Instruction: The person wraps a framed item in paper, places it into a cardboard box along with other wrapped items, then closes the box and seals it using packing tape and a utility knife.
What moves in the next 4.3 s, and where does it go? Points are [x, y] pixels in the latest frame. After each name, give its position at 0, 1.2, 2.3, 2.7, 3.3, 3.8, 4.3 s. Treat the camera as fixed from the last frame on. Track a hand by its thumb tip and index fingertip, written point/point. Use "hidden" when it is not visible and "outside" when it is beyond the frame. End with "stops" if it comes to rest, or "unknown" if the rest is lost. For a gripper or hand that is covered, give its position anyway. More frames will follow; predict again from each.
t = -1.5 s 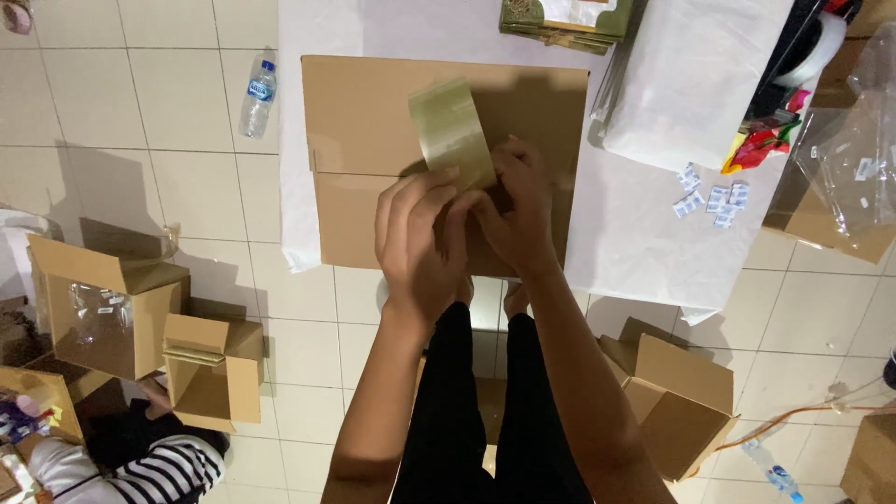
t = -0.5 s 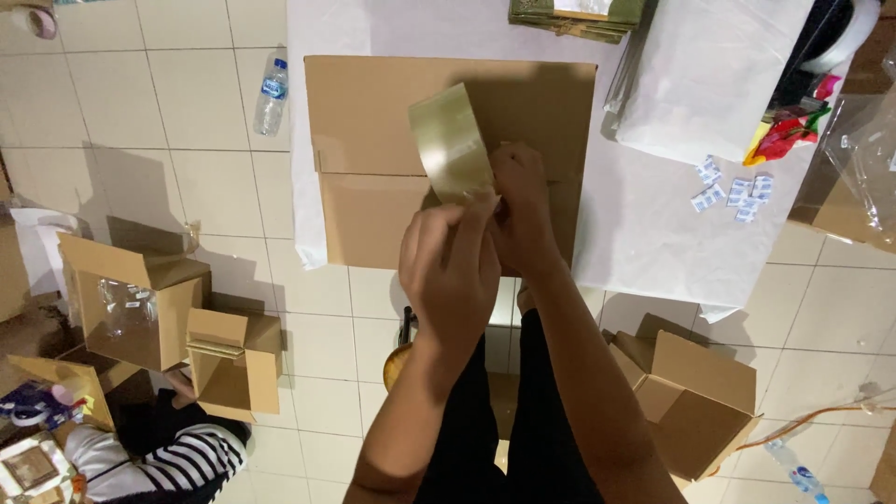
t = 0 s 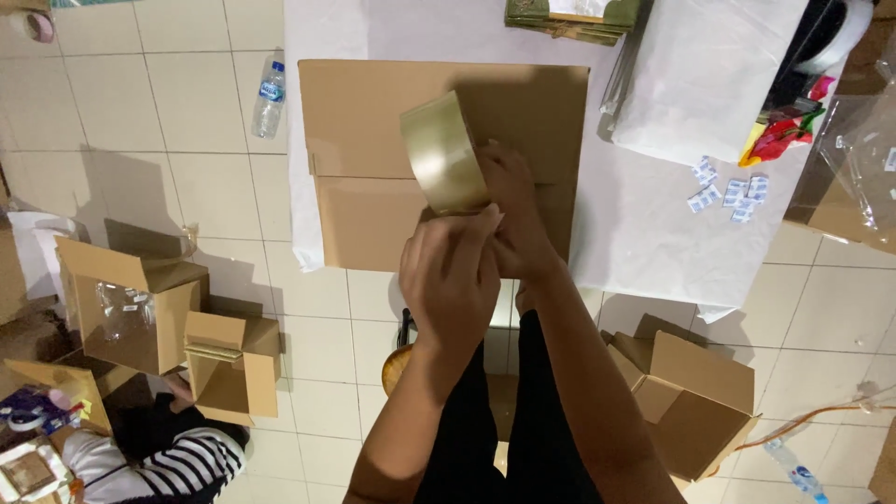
roll of clear packing tape: [444, 153] [380, 155] [338, 137] [327, 155] [358, 174] [371, 181] [370, 180]
left hand: [476, 219]/[498, 213] [298, 161]/[290, 155] [277, 139]/[283, 133] [295, 141]/[299, 138] [303, 155]/[300, 152] [314, 169]/[317, 164] [338, 164]/[342, 164]
right hand: [462, 206]/[463, 184] [365, 207]/[407, 175] [317, 174]/[293, 104] [270, 194]/[249, 128] [322, 208]/[297, 157] [325, 217]/[295, 172] [323, 213]/[285, 175]

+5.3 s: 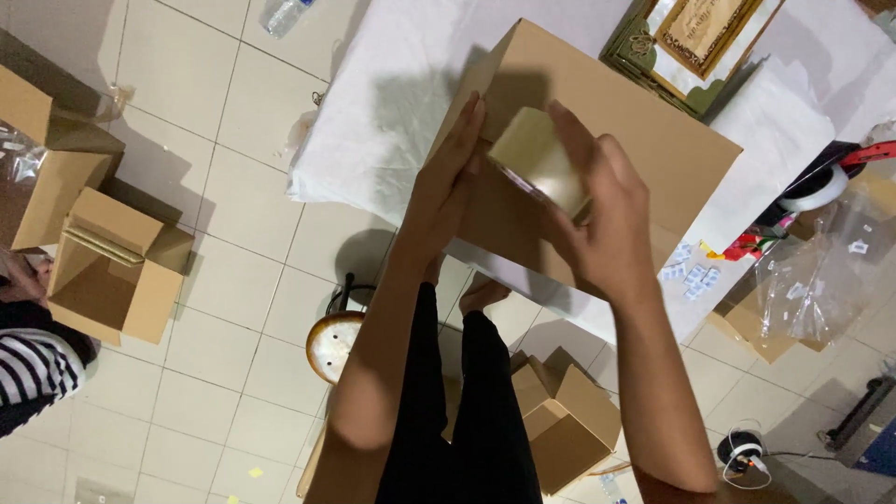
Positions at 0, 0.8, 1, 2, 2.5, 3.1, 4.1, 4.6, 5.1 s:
roll of clear packing tape: [538, 161] [594, 194] [595, 195] [670, 230] [753, 247] [759, 265] [725, 243] [723, 243] [714, 247]
left hand: [471, 163]/[482, 107] [498, 164]/[508, 112] [498, 170]/[502, 110] [508, 173]/[513, 112] [513, 174]/[514, 111] [511, 176]/[513, 112] [513, 175]/[517, 112] [541, 189]/[556, 128] [645, 247]/[675, 209]
right hand: [541, 190]/[558, 116] [606, 225]/[640, 164] [604, 222]/[640, 169] [694, 236]/[705, 208] [777, 276]/[814, 215] [787, 300]/[801, 240] [749, 277]/[759, 221] [743, 256]/[752, 213] [734, 261]/[743, 217]

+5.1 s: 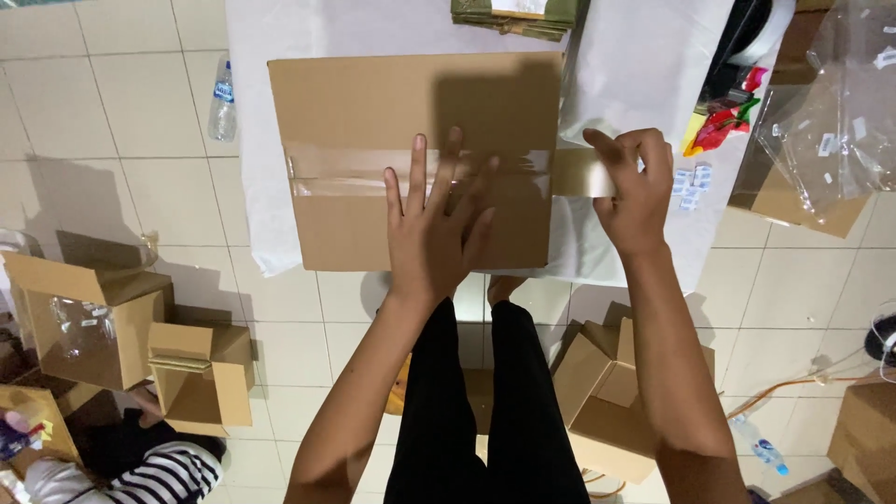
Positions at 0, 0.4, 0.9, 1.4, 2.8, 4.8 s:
roll of clear packing tape: [582, 172] [577, 173] [588, 172] [574, 168] [571, 166] [560, 165]
left hand: [494, 209]/[499, 160] [560, 212]/[557, 166] [550, 205]/[572, 162] [556, 206]/[573, 168] [566, 206]/[579, 184] [516, 172]/[529, 125]
right hand: [620, 175]/[586, 130] [611, 179]/[601, 123] [613, 192]/[626, 127] [605, 182]/[613, 123] [603, 169]/[625, 128] outside

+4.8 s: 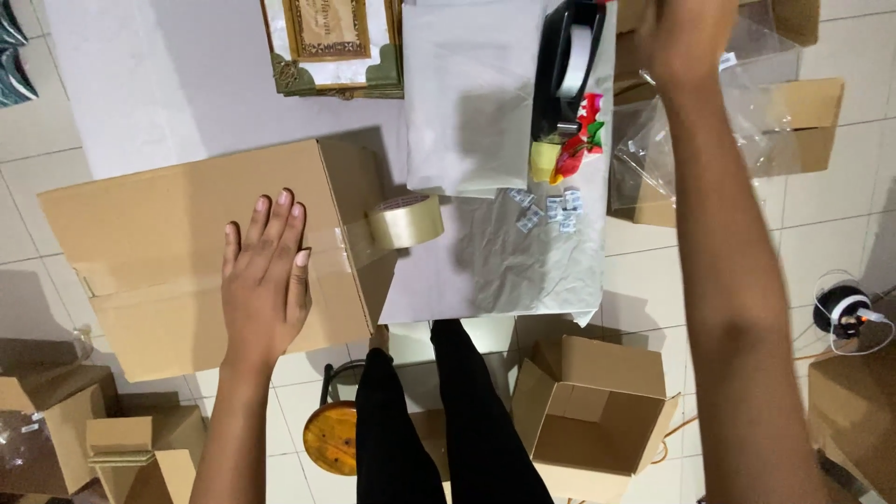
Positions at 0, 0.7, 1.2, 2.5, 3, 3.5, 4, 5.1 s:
red utility knife: hidden [506, 324] [490, 343] [461, 362] [453, 356] [451, 346] [450, 344] [441, 338]
left hand: [305, 253]/[302, 208] [517, 331]/[520, 290] [480, 320]/[528, 329] [455, 338]/[489, 366] [444, 331]/[479, 355] [444, 325]/[480, 344] [441, 325]/[477, 339] [435, 328]/[473, 336]
right hand: [672, 1]/outside [495, 377]/[504, 347] [499, 394]/[485, 385] [457, 414]/[444, 396] [455, 393]/[444, 377] [450, 380]/[449, 367] [438, 374]/[460, 361] [427, 369]/[451, 364]

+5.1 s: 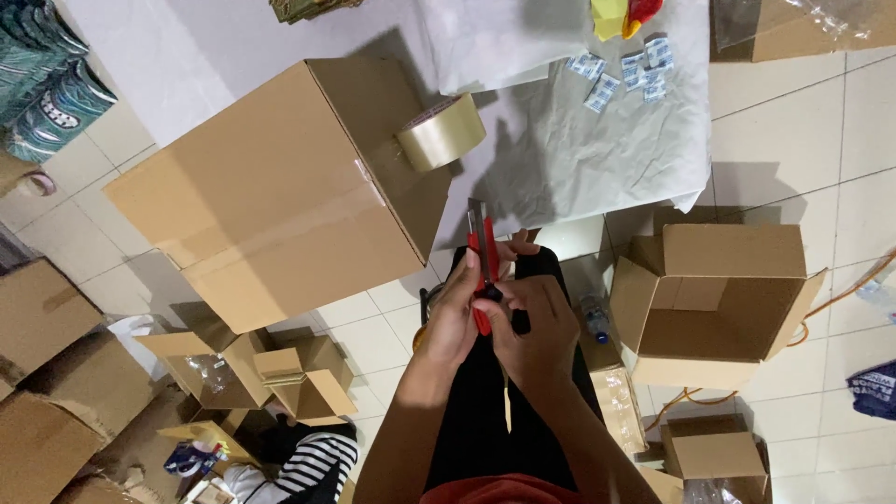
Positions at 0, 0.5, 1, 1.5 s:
red utility knife: [482, 263] [532, 239] [478, 216] [431, 185]
left hand: [468, 255]/[516, 256] [431, 163]/[421, 135] [444, 149]/[425, 125] [414, 142]/[430, 129]
right hand: [475, 296]/[501, 287] [519, 267]/[514, 279] [479, 258]/[479, 249] [437, 228]/[450, 175]

